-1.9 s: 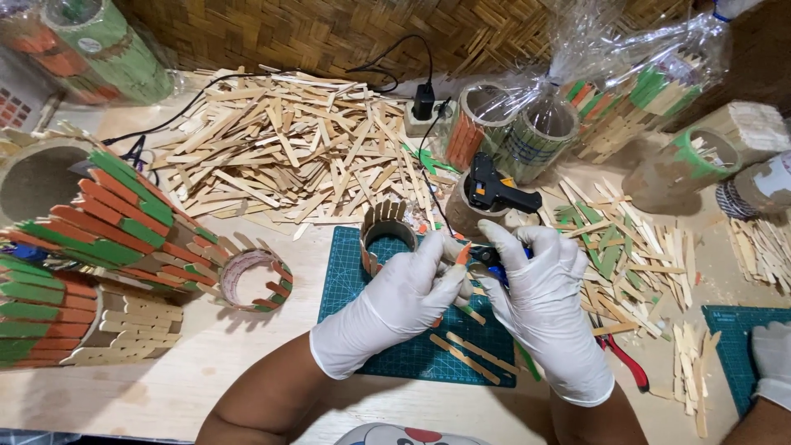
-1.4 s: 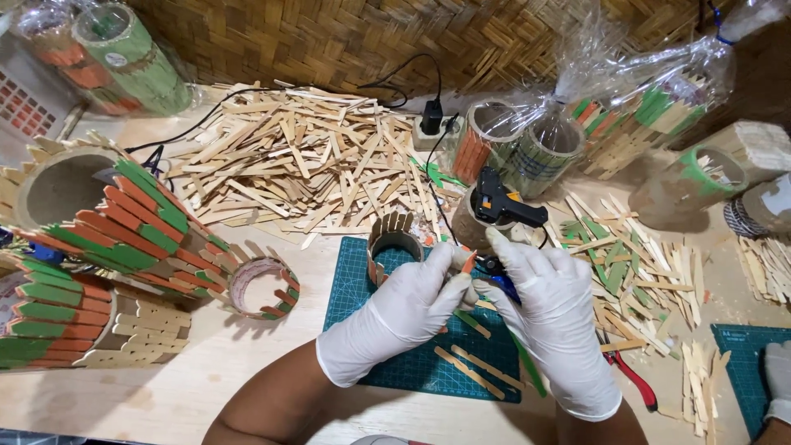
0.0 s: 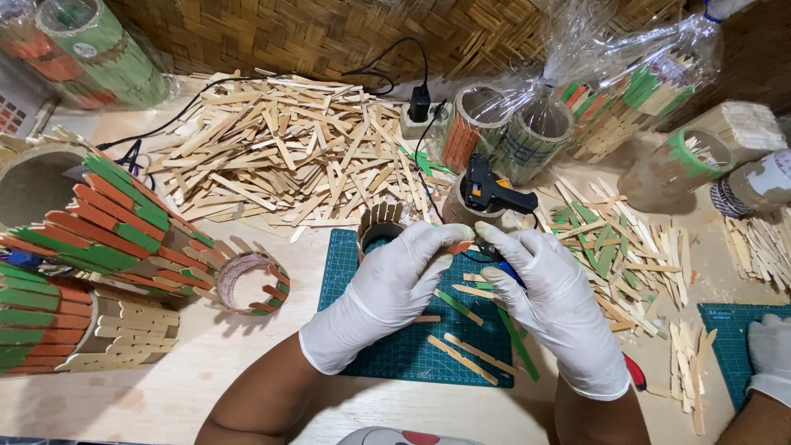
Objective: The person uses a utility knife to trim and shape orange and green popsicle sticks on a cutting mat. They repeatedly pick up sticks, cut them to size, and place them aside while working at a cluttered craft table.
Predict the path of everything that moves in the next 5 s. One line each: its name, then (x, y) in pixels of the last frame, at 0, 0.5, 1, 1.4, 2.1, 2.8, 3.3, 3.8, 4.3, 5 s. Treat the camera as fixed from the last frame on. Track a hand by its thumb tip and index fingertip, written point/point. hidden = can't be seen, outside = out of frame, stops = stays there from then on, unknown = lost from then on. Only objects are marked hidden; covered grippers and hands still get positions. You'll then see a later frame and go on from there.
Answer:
orange popsicle stick: (455, 248) (454, 250) (454, 251) (453, 252) (454, 254) (450, 266) stops
blue-handled cutting pliers: (502, 262) (501, 264) (499, 265) (498, 265) (498, 265) (490, 275) (488, 279) (490, 281) (499, 268) (489, 272)
left hand: (447, 248)/(469, 226) (447, 251)/(471, 231) (445, 252)/(470, 236) (447, 252)/(471, 237) (447, 252)/(464, 234) (442, 261)/(447, 260) (442, 267)/(447, 262) (440, 278)/(448, 267) (438, 267)/(443, 260) (437, 270)/(439, 264)
right hand: (487, 271)/(479, 227) (484, 272)/(478, 228) (483, 274)/(473, 236) (484, 274)/(471, 237) (479, 265)/(468, 244) (472, 285)/(455, 254) (475, 289)/(463, 266) (476, 291)/(465, 262) (491, 269)/(474, 251) (480, 267)/(471, 260)

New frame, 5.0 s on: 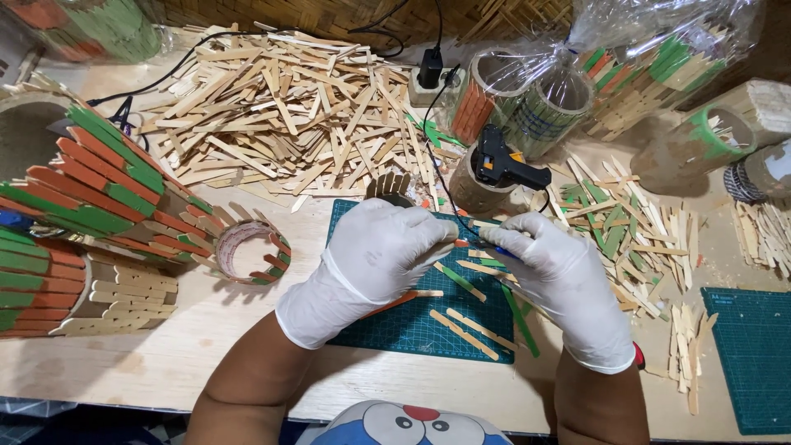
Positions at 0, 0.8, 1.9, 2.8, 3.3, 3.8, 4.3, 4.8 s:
orange popsicle stick: (457, 245) (454, 246) (450, 245) (448, 247) (448, 246) (448, 246) (440, 251) (439, 250)
blue-handled cutting pliers: (501, 248) (487, 245) (477, 249) (475, 250) (475, 250) (475, 251) (468, 253) (475, 252)
left hand: (447, 244)/(450, 238) (448, 244)/(451, 240) (444, 247)/(447, 240) (443, 247)/(446, 242) (442, 246)/(446, 244) (444, 248)/(446, 244) (429, 256)/(437, 245) (425, 254)/(435, 243)
right hand: (491, 243)/(482, 236) (486, 248)/(471, 236) (478, 250)/(465, 243) (474, 259)/(462, 249) (469, 253)/(459, 244) (467, 252)/(458, 243) (459, 258)/(451, 248) (473, 257)/(477, 253)

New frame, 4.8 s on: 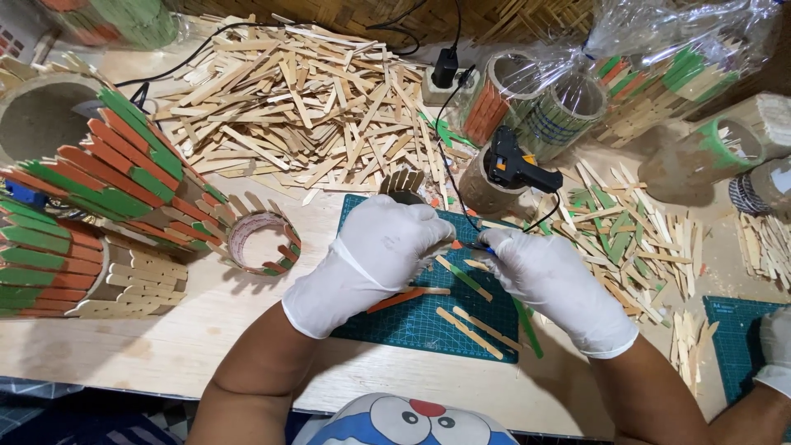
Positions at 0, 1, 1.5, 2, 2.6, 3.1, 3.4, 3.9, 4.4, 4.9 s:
right hand: (484, 254)/(488, 251) (485, 259)/(476, 248) (485, 260)/(476, 249) (482, 262)/(472, 248) (485, 262)/(482, 251) (483, 258)/(483, 252) (483, 260)/(481, 252) (482, 263)/(480, 257) stops

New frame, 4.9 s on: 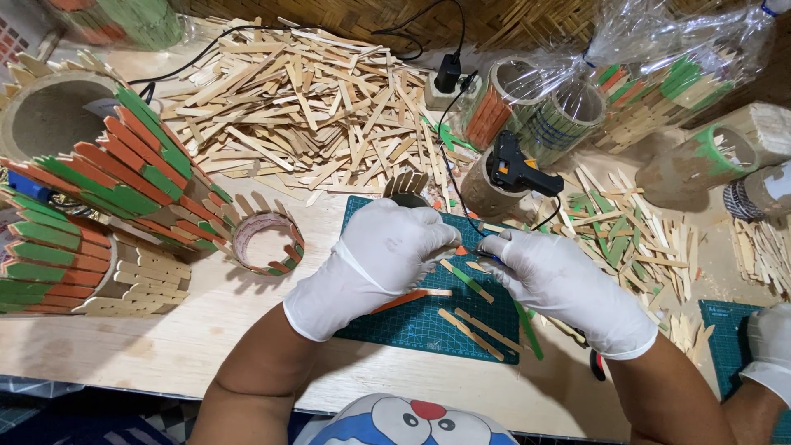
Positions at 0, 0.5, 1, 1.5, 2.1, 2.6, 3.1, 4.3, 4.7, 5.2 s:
orange popsicle stick: (459, 251) (460, 252) (460, 252) (460, 243) (457, 220) (464, 215) (462, 202) (491, 246) (496, 253) (493, 253)
blue-handled cutting pliers: (493, 258) (493, 259) (493, 258) (500, 249) (492, 222) (502, 212) (502, 194) (532, 237) (526, 242) (523, 240)
left hand: (445, 251)/(456, 245) (445, 251)/(457, 246) (448, 250)/(456, 244) (449, 240)/(452, 233) (454, 221)/(450, 217) (461, 216)/(452, 216) (456, 207)/(453, 201) (500, 236)/(499, 213) (505, 239)/(504, 217) (502, 241)/(502, 220)
right hand: (487, 266)/(483, 260) (486, 264)/(480, 257) (489, 262)/(487, 258) (492, 259)/(503, 244) (493, 230)/(503, 212) (500, 219)/(514, 205) (504, 204)/(514, 190) (501, 236)/(504, 230) (507, 241)/(501, 234) (509, 236)/(500, 229)

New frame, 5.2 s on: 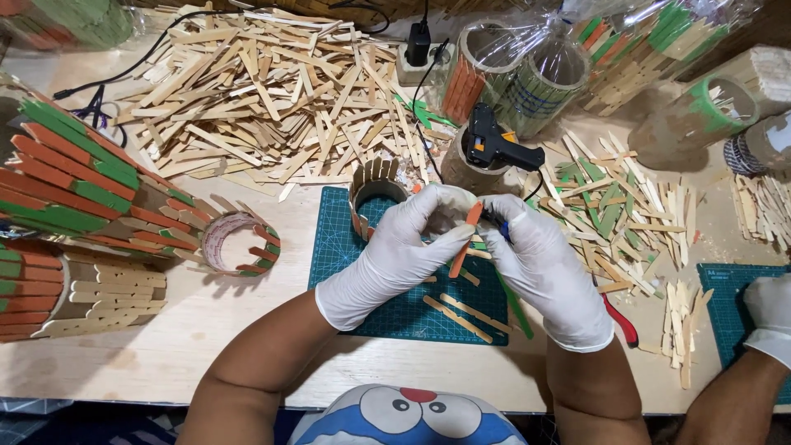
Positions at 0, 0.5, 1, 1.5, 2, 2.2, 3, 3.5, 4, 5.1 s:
left hand: (473, 226)/(473, 204) (474, 227)/(472, 207) (473, 231)/(471, 208) (470, 226)/(471, 208) (471, 228)/(470, 208) (469, 227)/(469, 207) (470, 228)/(474, 204) (471, 228)/(476, 203) (470, 227)/(474, 203) (465, 222)/(453, 161)

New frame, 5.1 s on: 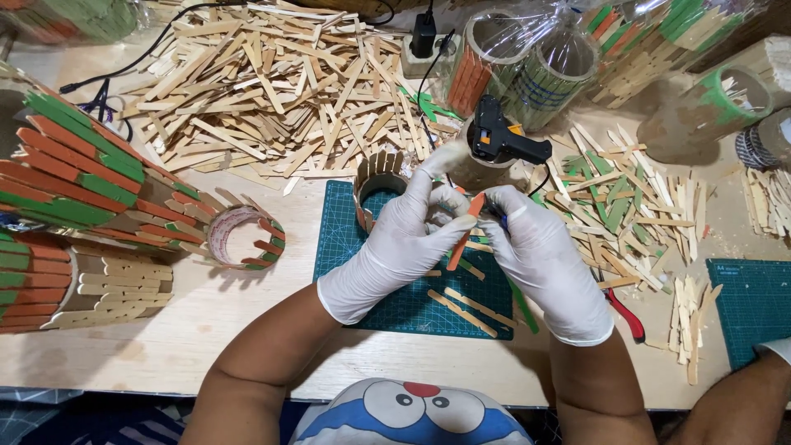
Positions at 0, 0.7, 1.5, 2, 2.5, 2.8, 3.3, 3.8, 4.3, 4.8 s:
orange popsicle stick: (465, 232) (460, 217) (466, 231) (466, 237) (467, 238) (467, 237) (469, 238) (451, 220) (420, 248) (402, 264)
blue-handled cutting pliers: (499, 216) (489, 202) (521, 208) (540, 207) (538, 211) (535, 210) (530, 207) (577, 309) (553, 349) (537, 354)
left hand: (471, 216)/(459, 153) (464, 212)/(446, 149) (471, 213)/(452, 132) (475, 221)/(459, 141) (472, 223)/(466, 150) (473, 218)/(461, 144) (476, 220)/(470, 150) (452, 215)/(459, 186) (405, 279)/(414, 259) (371, 285)/(371, 279)
right hand: (489, 211)/(485, 211) (474, 196)/(472, 205) (476, 207)/(480, 191) (502, 191)/(497, 190) (497, 196)/(494, 195) (487, 207)/(488, 195) (495, 205)/(490, 201) (538, 297)/(531, 290) (534, 350)/(524, 337) (516, 354)/(519, 334)

